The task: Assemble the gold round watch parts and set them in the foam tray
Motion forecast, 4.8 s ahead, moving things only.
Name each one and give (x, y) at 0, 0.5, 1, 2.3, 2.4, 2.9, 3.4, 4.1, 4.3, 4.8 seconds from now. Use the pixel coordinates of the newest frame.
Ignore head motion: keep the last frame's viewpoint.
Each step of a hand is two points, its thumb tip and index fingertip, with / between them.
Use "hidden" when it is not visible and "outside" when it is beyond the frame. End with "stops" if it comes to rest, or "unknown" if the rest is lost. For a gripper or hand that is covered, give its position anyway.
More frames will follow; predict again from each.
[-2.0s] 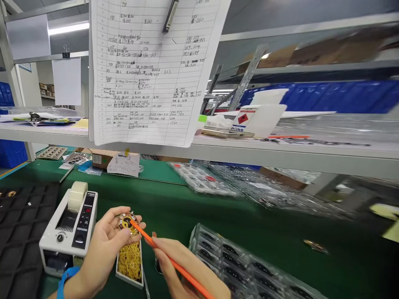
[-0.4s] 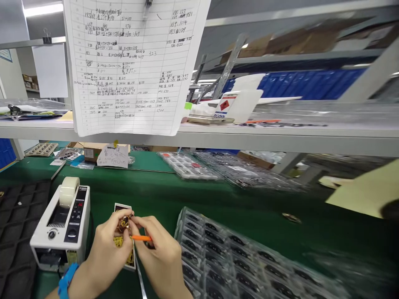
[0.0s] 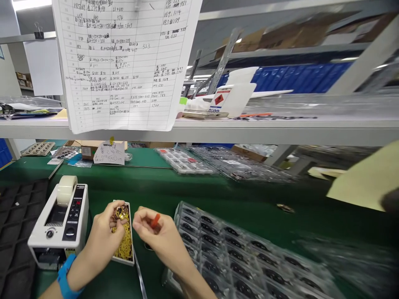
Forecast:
orange plastic stick: (155, 221) (136, 224) (133, 215) (211, 235) (220, 238) (192, 216) (148, 216) (149, 213) (148, 213) (134, 214)
gold round watch case: (120, 214) (123, 218) (109, 202) (125, 214) (124, 216) (114, 214) (121, 213) (125, 214) (125, 213) (117, 210)
dark round watch disc: hidden hidden hidden hidden hidden hidden (122, 217) (123, 215) (124, 214) (119, 209)
left hand: (122, 222)/(127, 206) (126, 226)/(130, 207) (115, 203)/(113, 196) (125, 220)/(127, 204) (123, 220)/(127, 204) (113, 216)/(118, 197) (119, 218)/(126, 199) (124, 217)/(129, 202) (124, 217)/(128, 203) (122, 210)/(120, 205)
right hand: (131, 219)/(135, 228) (132, 217)/(128, 222) (133, 218)/(137, 225) (203, 241)/(204, 234) (205, 241)/(205, 235) (184, 217)/(182, 223) (126, 213)/(127, 221) (129, 209)/(128, 219) (129, 209)/(128, 218) (124, 212)/(125, 212)

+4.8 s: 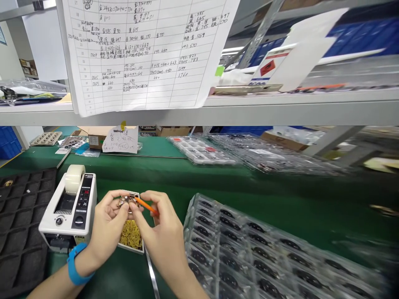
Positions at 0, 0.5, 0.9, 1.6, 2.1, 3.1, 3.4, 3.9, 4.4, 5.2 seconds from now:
orange plastic stick: (147, 206) (160, 251) (159, 236) (160, 243) (160, 247) (181, 241) (166, 242) (163, 243) (161, 223) (164, 234)
gold round watch case: (128, 202) (120, 203) (130, 214) (131, 216) (133, 216) (131, 215) (128, 216) (126, 214) (128, 206) (127, 203)
left hand: (134, 202)/(131, 196) (123, 207)/(125, 211) (138, 211)/(134, 210) (133, 216)/(141, 202) (133, 218)/(143, 207) (134, 211)/(129, 209) (138, 217)/(127, 213) (140, 216)/(129, 213) (131, 201)/(130, 210) (78, 263)/(85, 260)
right hand: (136, 204)/(137, 203) (139, 219)/(132, 217) (141, 211)/(134, 208) (141, 214)/(135, 212) (141, 216)/(137, 214) (150, 212)/(147, 209) (143, 214)/(137, 221) (138, 215)/(142, 231) (140, 204)/(148, 227) (126, 223)/(128, 227)

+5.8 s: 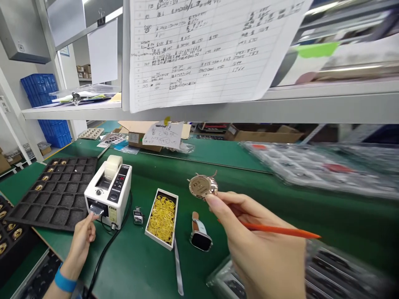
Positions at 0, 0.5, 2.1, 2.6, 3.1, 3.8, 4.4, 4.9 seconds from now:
orange plastic stick: (268, 229) (228, 209) hidden (212, 201) (252, 189) (212, 216) (219, 227) (170, 230)
gold round watch case: (203, 186) (174, 197) (178, 228) (209, 219) (249, 207) stops
gold round watch case: hidden hidden hidden (36, 184) (39, 179) (151, 186) (152, 188) (155, 189)
left hand: (93, 213)/(97, 221) (128, 200)/(124, 211) (186, 242)/(195, 217) (47, 180)/(46, 186) (50, 173)/(41, 179) (144, 180)/(151, 177) (152, 186)/(157, 179) (163, 195)/(159, 180)
right hand: (203, 196)/(205, 201) (192, 201)/(186, 209) unknown

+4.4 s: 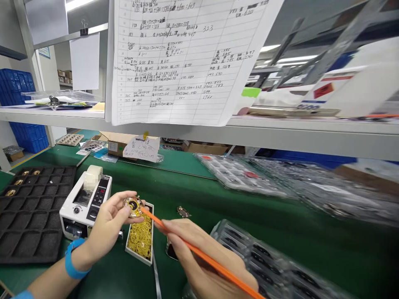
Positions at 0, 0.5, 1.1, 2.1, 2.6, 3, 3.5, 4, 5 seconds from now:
orange plastic stick: (201, 253) (153, 256) (209, 255) (152, 208) (144, 220) (222, 241) (279, 259) (181, 224) (175, 220)
gold round watch case: (133, 206) (136, 207) (135, 216) (130, 197) (136, 203) (142, 211) (138, 210) (140, 209) (145, 211)
left hand: (134, 204)/(138, 195) (143, 213)/(139, 196) (148, 214)/(140, 212) (131, 197)/(132, 189) (137, 203)/(139, 194) (146, 209)/(145, 201) (141, 211)/(143, 201) (140, 213)/(143, 197) (142, 217)/(150, 202)
right hand: (165, 233)/(154, 228) (141, 229)/(131, 218) (181, 230)/(163, 227) (150, 209)/(156, 220) (139, 214)/(136, 222) (217, 238)/(210, 244) (250, 249)/(256, 254) (153, 213)/(150, 221) (151, 210)/(150, 220)

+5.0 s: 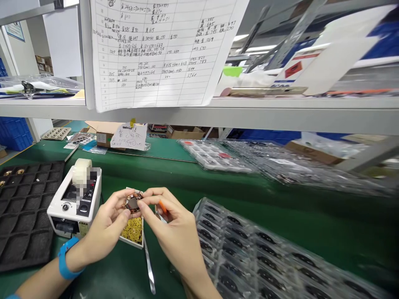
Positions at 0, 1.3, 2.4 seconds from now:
orange plastic stick: (163, 207) (152, 207) (148, 201)
gold round watch case: (133, 202) (130, 204) (125, 203)
left hand: (131, 209)/(138, 192) (136, 206)/(135, 197) (130, 201)/(131, 200)

